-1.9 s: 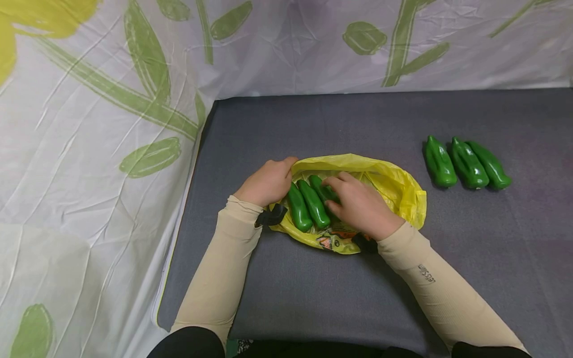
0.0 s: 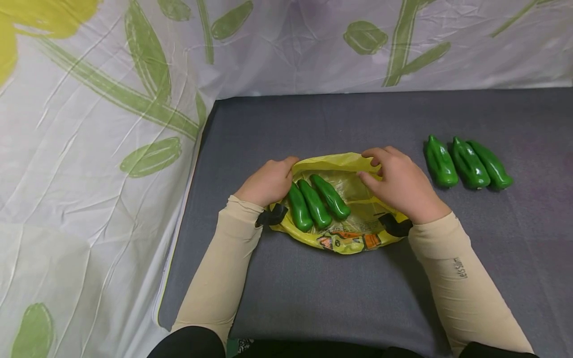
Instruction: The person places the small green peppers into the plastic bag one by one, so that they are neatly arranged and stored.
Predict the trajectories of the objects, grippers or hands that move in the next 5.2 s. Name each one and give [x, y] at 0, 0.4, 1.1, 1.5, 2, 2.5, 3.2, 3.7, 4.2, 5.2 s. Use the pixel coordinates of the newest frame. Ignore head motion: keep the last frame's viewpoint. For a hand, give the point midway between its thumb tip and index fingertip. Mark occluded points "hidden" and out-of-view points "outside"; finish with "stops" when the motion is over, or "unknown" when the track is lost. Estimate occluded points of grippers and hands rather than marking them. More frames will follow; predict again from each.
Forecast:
small green pepper: [441, 162] [441, 162] [441, 162] [441, 162] [441, 162] [441, 162] [441, 162] [438, 161] [432, 158] [426, 162]
right hand: [354, 166] [367, 158] [394, 146] [412, 144] [431, 146] [439, 151] [439, 155] [437, 164] [433, 157] [425, 159]

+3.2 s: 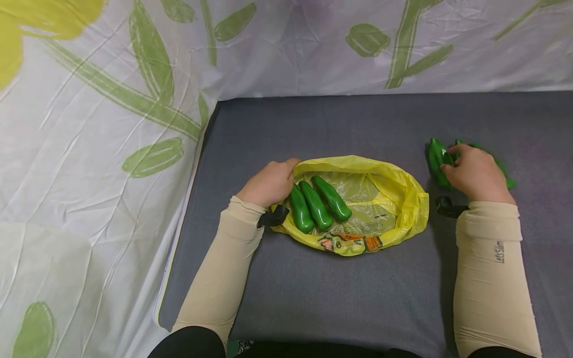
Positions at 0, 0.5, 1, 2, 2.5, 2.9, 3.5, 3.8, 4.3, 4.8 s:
small green pepper: [440, 164] [439, 164] [434, 161] [428, 165] [426, 165] [425, 165] [425, 163] [426, 161] [427, 158] [416, 161]
right hand: [441, 158] [439, 166] [434, 160] [427, 162] [420, 166] [418, 166] [418, 164] [419, 161] [421, 156] [410, 161]

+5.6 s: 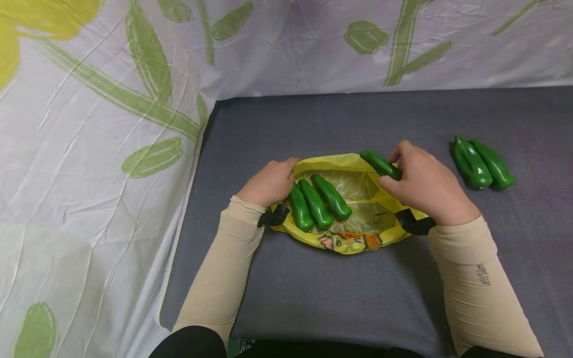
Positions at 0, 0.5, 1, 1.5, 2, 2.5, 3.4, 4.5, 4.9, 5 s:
small green pepper: [384, 167] [375, 172] [366, 176] [356, 181] [350, 184] [347, 186] [344, 190] [347, 196] stops
right hand: [380, 170] [372, 174] [364, 179] [354, 184] [347, 187] [342, 186] [337, 189] [359, 170] [371, 164] [373, 162]

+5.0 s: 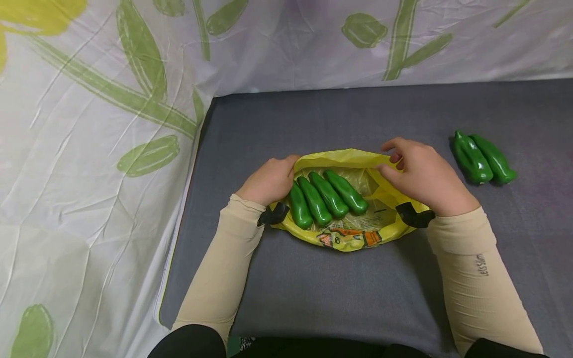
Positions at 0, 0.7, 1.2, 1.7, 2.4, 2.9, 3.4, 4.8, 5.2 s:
small green pepper: [473, 158] [473, 158] [473, 158] [473, 158] [473, 158] [477, 158] [474, 157] [458, 159] [454, 161]
right hand: [372, 159] [398, 147] [430, 142] [455, 142] [477, 148] [475, 156] [471, 158] [459, 156] [455, 157]

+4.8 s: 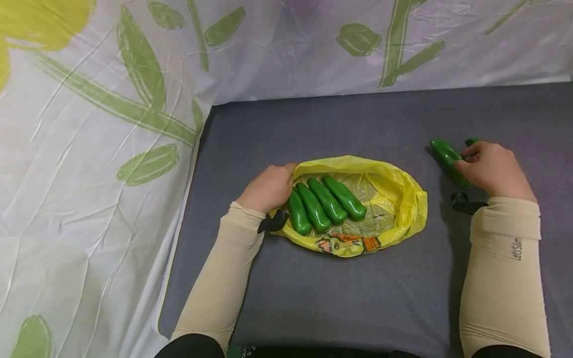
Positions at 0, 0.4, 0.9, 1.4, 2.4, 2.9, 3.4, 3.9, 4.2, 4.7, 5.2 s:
small green pepper: [451, 163] [447, 165] [445, 164] [442, 164] [428, 164] [414, 167] [401, 174] [387, 180] [381, 185] [366, 189] [362, 188]
right hand: [455, 160] [451, 161] [447, 161] [442, 162] [429, 161] [416, 163] [402, 171] [387, 178] [381, 181] [370, 191] [366, 193]

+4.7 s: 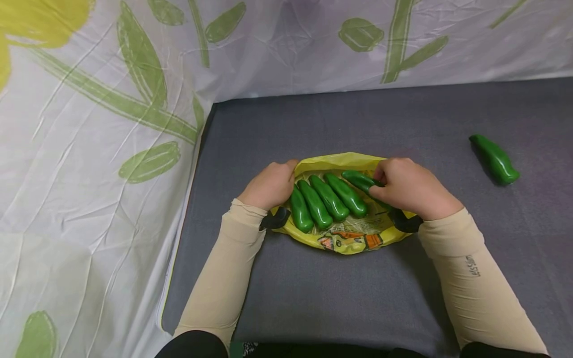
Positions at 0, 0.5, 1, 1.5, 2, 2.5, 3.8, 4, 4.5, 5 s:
small green pepper: [368, 186] [364, 185] [357, 184] [356, 185] [357, 186] [363, 190] stops
right hand: [372, 189] [368, 190] [362, 189] [360, 191] [358, 190] [361, 183] [404, 158] [414, 156] [449, 150] [483, 149]

